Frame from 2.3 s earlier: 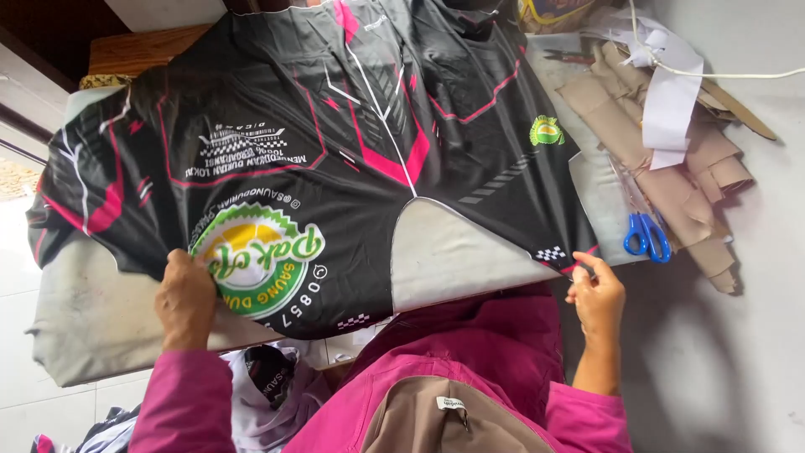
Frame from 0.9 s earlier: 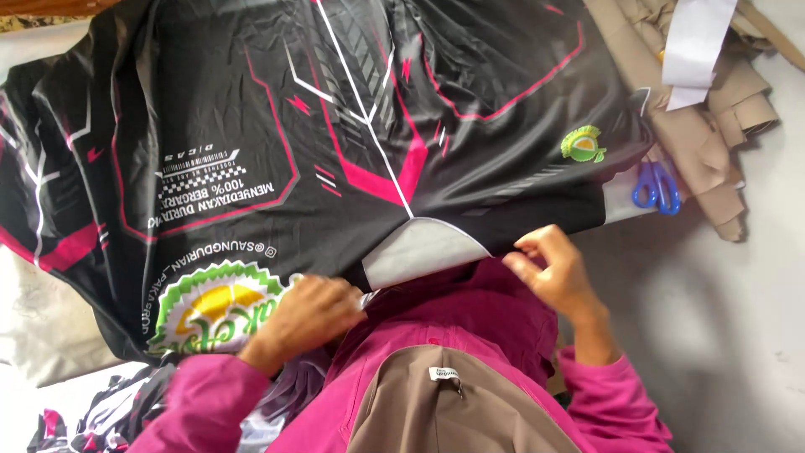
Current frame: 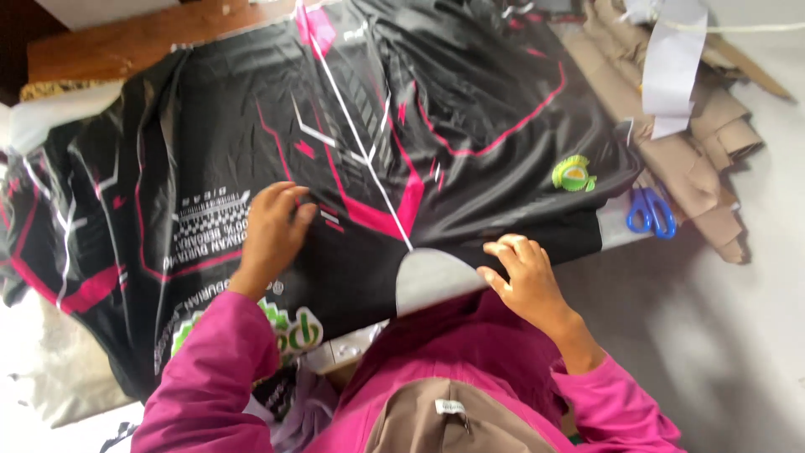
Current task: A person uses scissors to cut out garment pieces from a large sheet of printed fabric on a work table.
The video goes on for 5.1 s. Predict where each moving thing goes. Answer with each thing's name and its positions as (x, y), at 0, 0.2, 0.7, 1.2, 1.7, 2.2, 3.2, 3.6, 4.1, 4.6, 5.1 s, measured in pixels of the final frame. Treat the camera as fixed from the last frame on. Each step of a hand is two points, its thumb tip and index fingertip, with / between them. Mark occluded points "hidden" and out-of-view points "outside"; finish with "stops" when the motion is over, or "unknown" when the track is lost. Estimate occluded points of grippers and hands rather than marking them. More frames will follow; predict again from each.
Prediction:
black and pink printed fabric sheet: (352, 160) (353, 160) (358, 172) (352, 164) (354, 151) (331, 152) (352, 160) (352, 160) (352, 160) (347, 158) (347, 155)
blue-handled scissors: (645, 198) (645, 198) (645, 198) (645, 198) (645, 198) (645, 198) (645, 198) (645, 198) (653, 201) (648, 237) (616, 295)
left hand: (312, 205)/(305, 191) (237, 131)/(229, 126) (227, 72)/(216, 78) (200, 72)/(198, 75) (339, 85)/(327, 70) (413, 154)/(405, 125) (469, 305)/(487, 267) (354, 202)/(335, 170) (337, 211)/(316, 182) (201, 182)/(192, 185) (277, 166)/(274, 153)
right hand: (482, 267)/(488, 247) (502, 179)/(500, 184) (471, 37)/(484, 34) (509, 21)/(516, 22) (487, 151)/(509, 115) (570, 194)/(590, 187) (642, 214)/(660, 203) (647, 218)/(658, 209) (655, 227)/(671, 217) (647, 252)/(649, 263) (621, 339)/(600, 317)

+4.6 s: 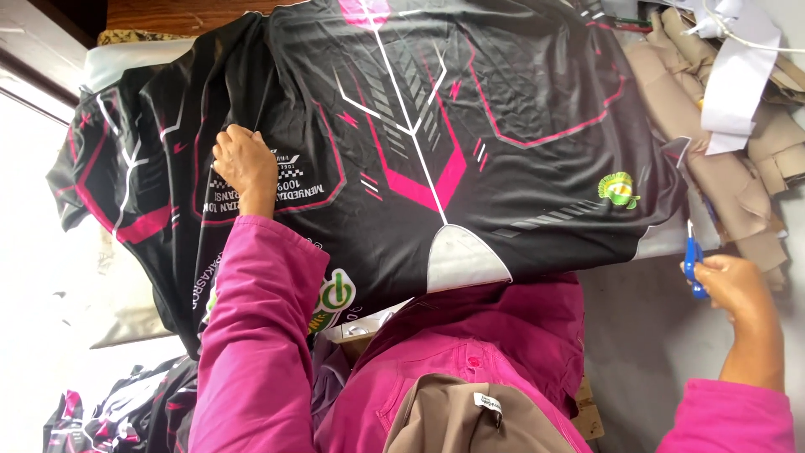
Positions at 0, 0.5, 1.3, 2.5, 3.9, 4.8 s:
blue-handled scissors: (692, 252) (652, 303) (471, 270) (468, 255) (452, 221) (450, 222)
left hand: (255, 136)/(247, 137) (333, 128)/(332, 114) (377, 118)/(364, 92) stops
right hand: (688, 266)/(688, 278) (651, 347)/(631, 324) (473, 294)/(472, 310) (468, 277)/(471, 291) (453, 243)/(459, 258) (448, 246)/(455, 259)

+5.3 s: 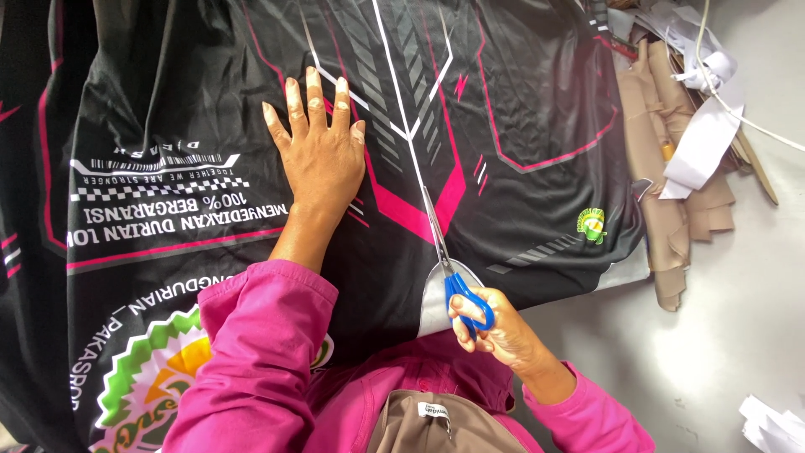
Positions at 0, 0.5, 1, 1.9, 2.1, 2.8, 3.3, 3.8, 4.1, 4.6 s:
blue-handled scissors: (449, 272) (448, 267) (449, 264) (443, 254) (442, 255) (439, 246) (437, 238) (435, 232) (433, 226) (431, 216)
right hand: (454, 307)/(453, 317) (453, 292)/(452, 312) (450, 288)/(451, 307) (439, 281)/(443, 295) (439, 280)/(444, 296) (435, 273)/(440, 288) (435, 267)/(438, 280) (431, 253)/(435, 272) (431, 245)/(434, 266) (428, 235)/(430, 255)

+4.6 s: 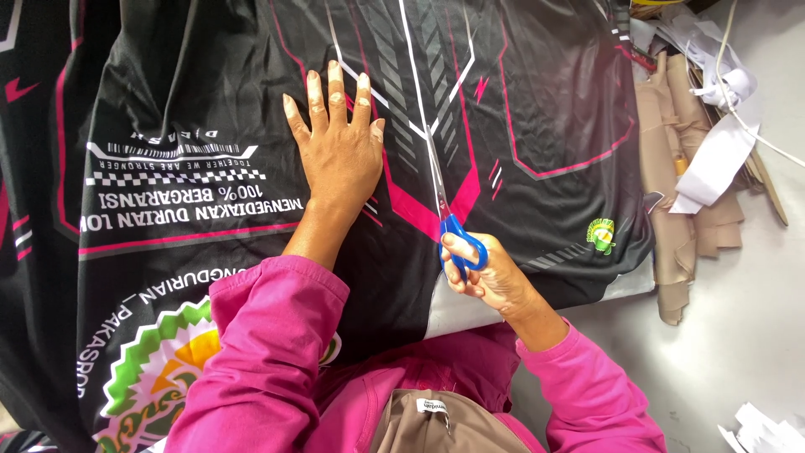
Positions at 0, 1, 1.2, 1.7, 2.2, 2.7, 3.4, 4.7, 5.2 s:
blue-handled scissors: (448, 216) (446, 209) (446, 207) (445, 201) (443, 197) (441, 190) (439, 182) (437, 168) (435, 160)
right hand: (444, 236)/(445, 256) (441, 229)/(442, 249) (442, 227)/(442, 247) (445, 220)/(443, 243) (439, 217)/(440, 236) (437, 208)/(437, 231) (434, 202)/(436, 222) (432, 190)/(437, 210) (429, 180)/(433, 201)

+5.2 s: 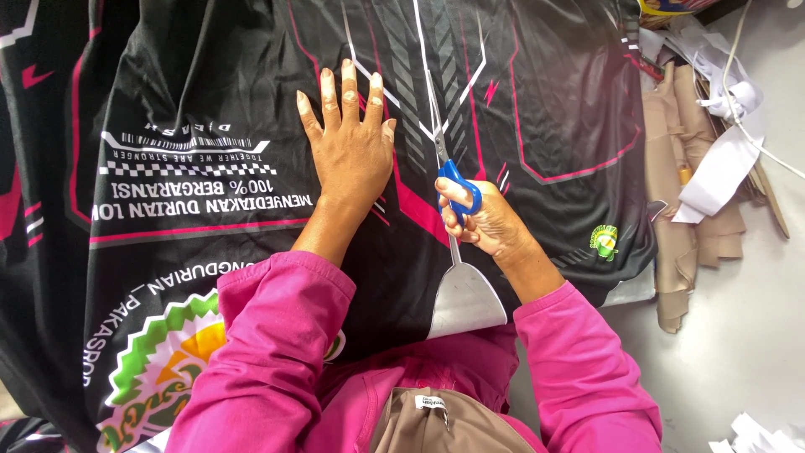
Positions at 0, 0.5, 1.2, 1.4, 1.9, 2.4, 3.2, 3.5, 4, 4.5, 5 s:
black and pink printed fabric sheet: (416, 137) (416, 137) (416, 137) (416, 137) (416, 137) (417, 140) (421, 231) (432, 249) (434, 252) (429, 249) (457, 314)
blue-handled scissors: (445, 161) (443, 154) (442, 138) (444, 148) (596, 287) (594, 298) (650, 372) (666, 421) (538, 375) (508, 377) (509, 380)
left hand: (391, 123)/(376, 77) (391, 123)/(376, 77) (391, 122)/(376, 76) (392, 123)/(376, 76) (393, 163)/(385, 118) (399, 331)/(399, 320) (444, 401)/(442, 396) (492, 425)/(488, 421) (279, 207)/(239, 194) (157, 302)/(143, 294) (318, 155)/(296, 165)
right hand: (439, 181)/(441, 202) (436, 173)/(440, 195) (437, 154)/(438, 181) (438, 168)/(440, 191) (560, 313)/(590, 310) (557, 303)/(578, 312) (603, 367)/(621, 368) (627, 405)/(638, 411) (515, 370)/(531, 368) (488, 395)/(502, 395) (497, 417)/(518, 413)

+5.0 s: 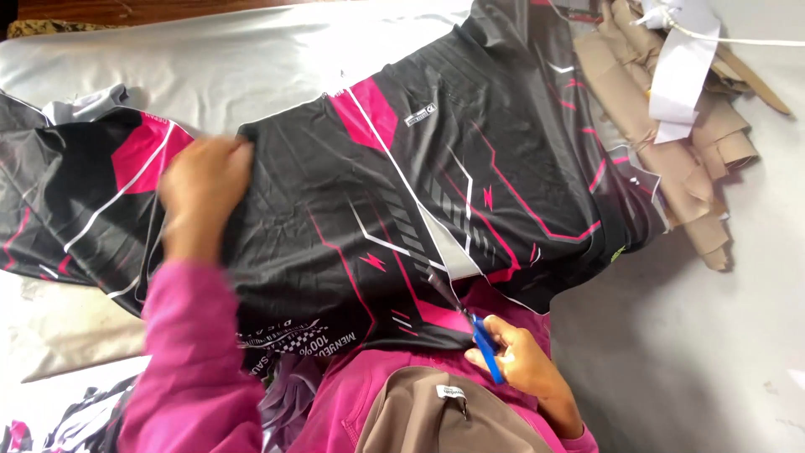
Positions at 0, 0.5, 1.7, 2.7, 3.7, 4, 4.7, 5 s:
black and pink printed fabric sheet: (409, 264) (418, 264) (408, 248) stops
blue-handled scissors: (473, 320) (491, 320) (463, 261) (457, 255) (452, 245) (447, 237) (438, 224) (437, 222)
left hand: (244, 147)/(243, 163) (263, 122)/(261, 110) (365, 117)/(342, 91) (360, 122)/(341, 93) (360, 121)/(338, 91) stops
right hand: (467, 357)/(487, 350) (485, 356)/(488, 351) (460, 282)/(473, 287) (455, 275)/(469, 282) (452, 266)/(466, 274) (447, 255)/(454, 267) (438, 243)/(443, 256) (437, 241)/(443, 255)

